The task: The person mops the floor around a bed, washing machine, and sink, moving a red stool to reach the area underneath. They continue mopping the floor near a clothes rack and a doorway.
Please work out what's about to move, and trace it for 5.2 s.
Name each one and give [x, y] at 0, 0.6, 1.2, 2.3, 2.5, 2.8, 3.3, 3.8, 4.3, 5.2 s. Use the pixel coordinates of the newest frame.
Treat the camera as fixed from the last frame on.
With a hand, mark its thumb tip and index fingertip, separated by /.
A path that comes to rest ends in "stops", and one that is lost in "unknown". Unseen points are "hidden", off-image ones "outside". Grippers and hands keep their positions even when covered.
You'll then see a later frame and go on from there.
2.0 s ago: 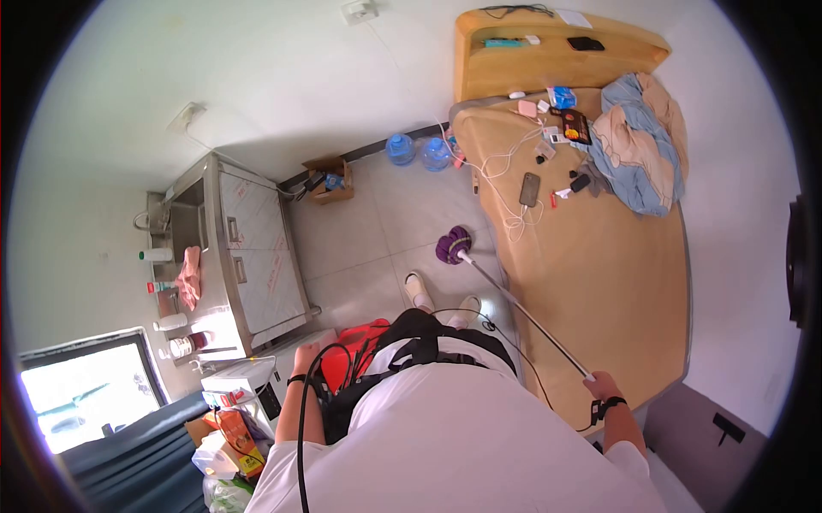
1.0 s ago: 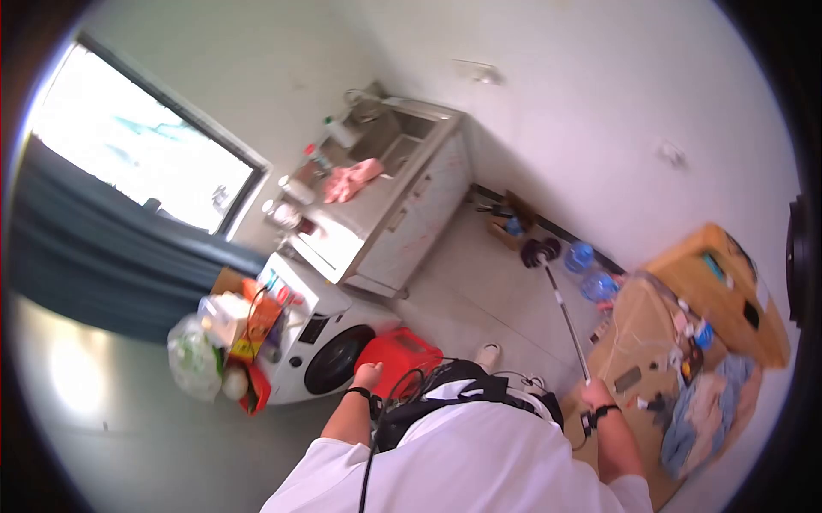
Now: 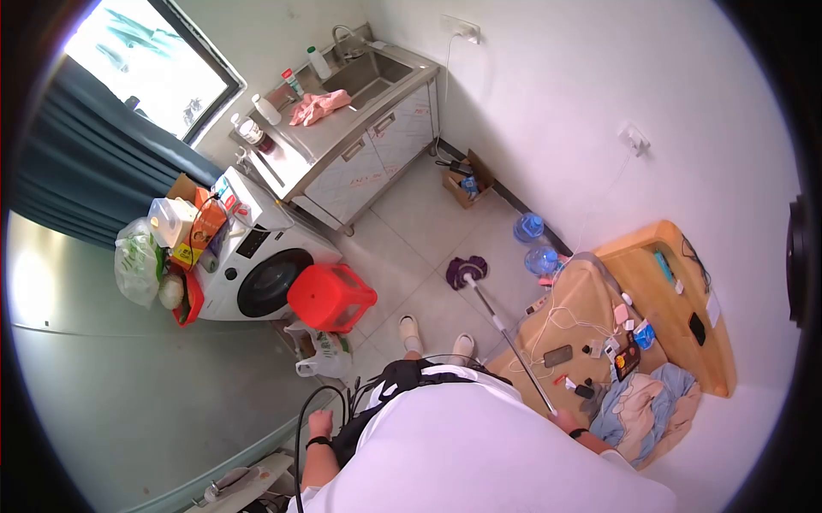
mop with purple head and metal handle: [497, 322] [446, 212] [476, 290] [398, 221] [388, 225] [412, 257] [458, 306] [387, 230] [408, 234] [425, 266]
left hand: [335, 415]/[331, 417] [317, 429]/[314, 434] [329, 427]/[331, 435] [320, 441]/[323, 446] [321, 435]/[323, 439] [315, 407]/[319, 415] [302, 375]/[303, 384] [322, 406]/[326, 414] [413, 457]/[415, 459] [435, 474]/[432, 470]
right hand: [551, 414]/[556, 417] [490, 263]/[501, 267] [550, 381]/[553, 379] [452, 268]/[460, 269] [442, 277]/[449, 276] [504, 325]/[510, 323] [549, 378]/[559, 384] [464, 263]/[474, 262] [509, 260]/[510, 257] [526, 272]/[536, 270]

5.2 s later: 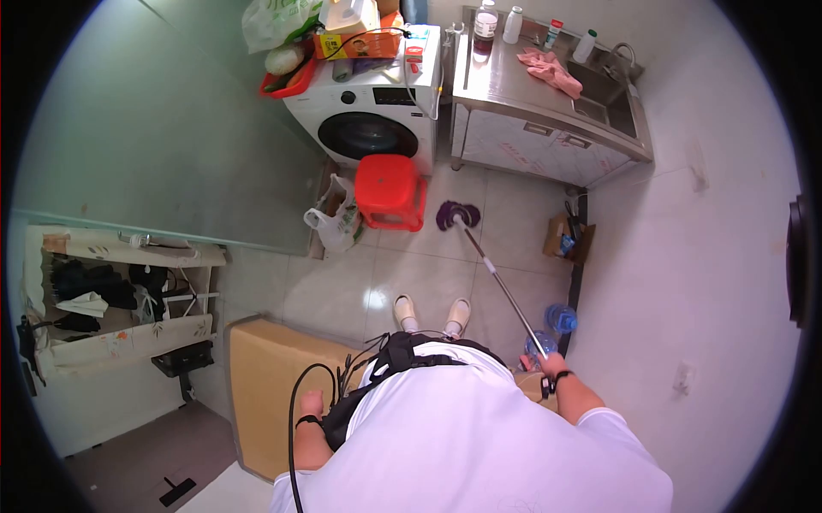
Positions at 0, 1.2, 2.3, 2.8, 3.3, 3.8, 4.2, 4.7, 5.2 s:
mop with purple head and metal handle: [489, 264] [446, 284] [362, 268] [392, 249] [429, 283] [474, 345] [507, 347] [512, 258] [506, 253]
left hand: [319, 402]/[321, 396] [342, 423]/[343, 425] [363, 410]/[371, 414] [500, 406]/[509, 406] [558, 384]/[557, 382] [590, 378]/[596, 375] [589, 383]/[595, 379] [590, 366]/[594, 367] [585, 369]/[592, 367]
right hand: [540, 355]/[546, 361] [536, 351]/[544, 351] [449, 245]/[461, 233] [449, 178]/[453, 171] [479, 232]/[478, 228] [525, 289]/[524, 287] [539, 253]/[529, 254] [554, 135]/[548, 125] [550, 150]/[543, 137]

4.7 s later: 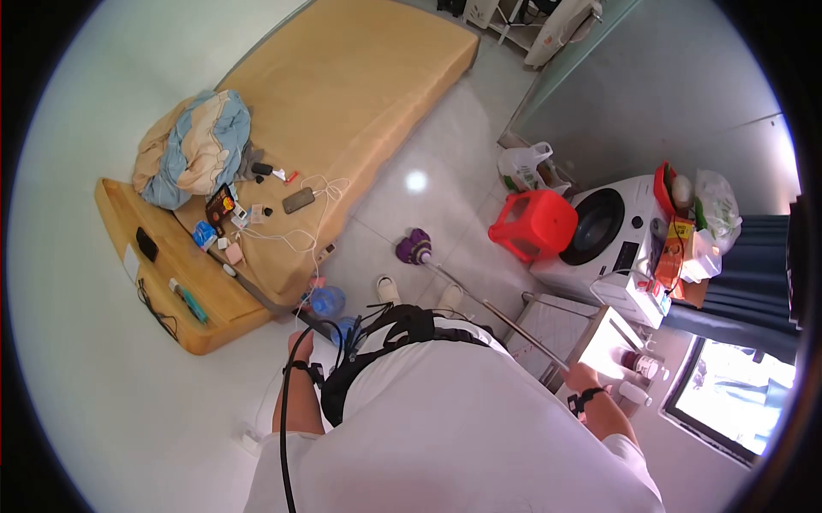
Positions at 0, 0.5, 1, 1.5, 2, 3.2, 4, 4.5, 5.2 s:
mop with purple head and metal handle: [467, 291] [471, 289] [423, 218] [471, 276] [489, 292] [479, 259] [483, 211] [474, 165] [505, 300]
left hand: [314, 332]/[309, 338] [317, 325]/[314, 334] [308, 344]/[308, 352] [315, 341]/[313, 351] [315, 337]/[312, 347] [317, 355]/[316, 364] [311, 347]/[309, 356] [311, 366]/[312, 375] [313, 320]/[310, 327]
right hand: [565, 372]/[573, 371] [550, 366]/[560, 366] [501, 278]/[507, 277] [558, 383]/[567, 384] [550, 380]/[556, 381] [557, 377]/[563, 375] [531, 302]/[539, 304] [524, 235]/[524, 238] [522, 405]/[524, 409]

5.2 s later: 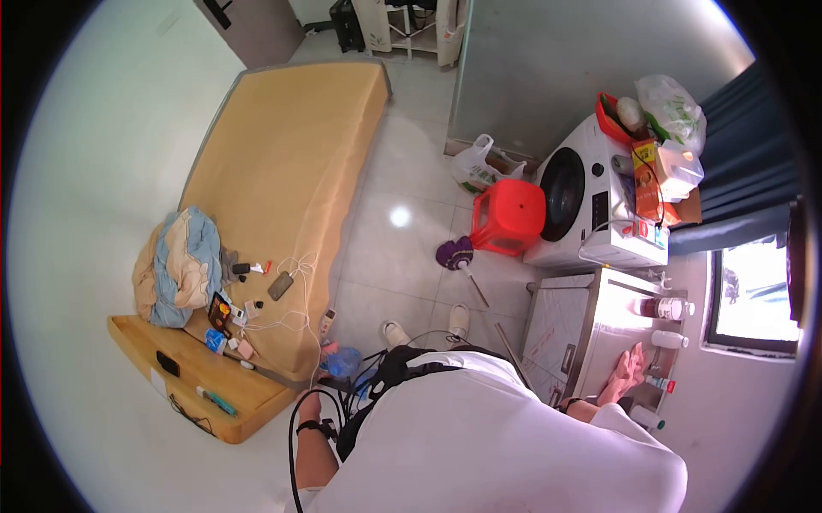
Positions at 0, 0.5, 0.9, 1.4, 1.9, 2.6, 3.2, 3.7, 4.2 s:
mop with purple head and metal handle: [491, 309] [475, 247] [459, 218] [471, 284] [476, 326] [375, 301] [473, 312] [464, 313] [378, 283]
left hand: [317, 389]/[318, 395] [314, 393]/[315, 401] [319, 402]/[321, 409] [330, 405]/[333, 415] [324, 395]/[324, 402] [321, 419]/[323, 425] [331, 408]/[331, 415] [325, 394]/[324, 403] [327, 422]/[330, 428]
right hand: [545, 402]/[548, 405] [530, 339]/[536, 345] [512, 283]/[516, 277] [555, 353]/[556, 339] [581, 367]/[579, 354] [454, 320]/[454, 314] [587, 344]/[593, 337] [571, 347]/[579, 342] [474, 306]/[479, 303]

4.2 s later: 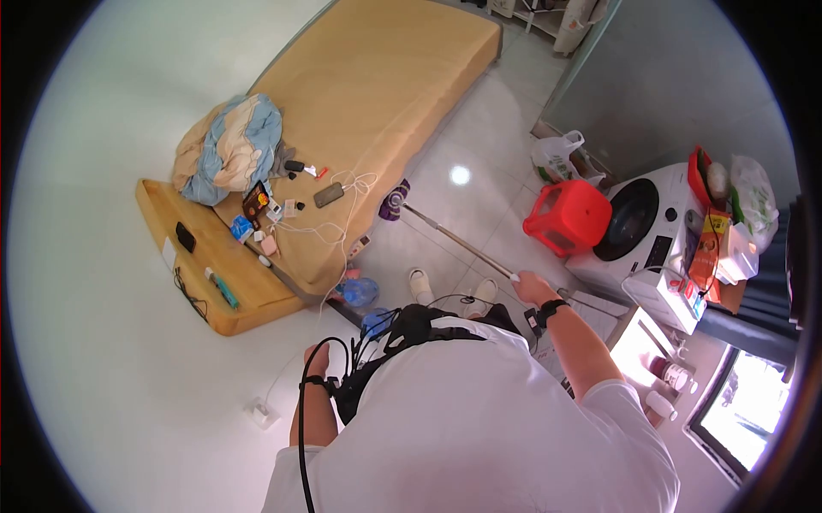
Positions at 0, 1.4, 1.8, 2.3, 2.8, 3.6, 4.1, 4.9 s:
mop with purple head and metal handle: [435, 224] [458, 222] [462, 222] [539, 293] [517, 248] [454, 186] [488, 234] [488, 106]
left hand: [327, 343]/[327, 351] [332, 348]/[331, 355] [336, 351]/[337, 358] [348, 325]/[346, 330] [350, 328]/[348, 337] [321, 294]/[318, 300] [316, 228]/[313, 236] [333, 210]/[327, 220]
right hand: [519, 285]/[523, 284] [542, 290]/[548, 290] [556, 295]/[565, 297] [612, 381]/[618, 387] [593, 328]/[600, 332] [537, 264]/[548, 271] [543, 337]/[554, 350] [549, 169]/[556, 176]

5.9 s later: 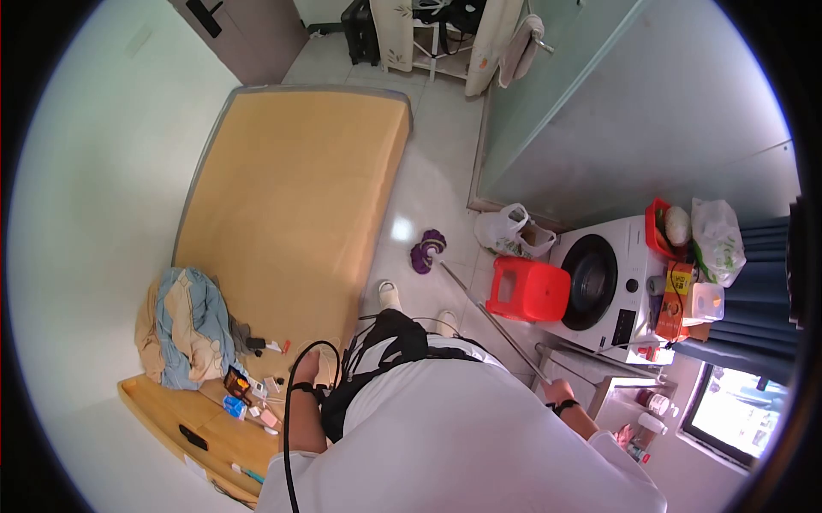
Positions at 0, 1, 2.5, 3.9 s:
mop with purple head and metal handle: [475, 300] [466, 295] [465, 245] [480, 186]
left hand: [317, 355]/[317, 356] [287, 325]/[287, 324] [300, 356]/[298, 362] [312, 346]/[310, 355]
right hand: [545, 380]/[554, 389] [528, 405]/[536, 412] [527, 353]/[532, 355] [510, 269]/[515, 278]

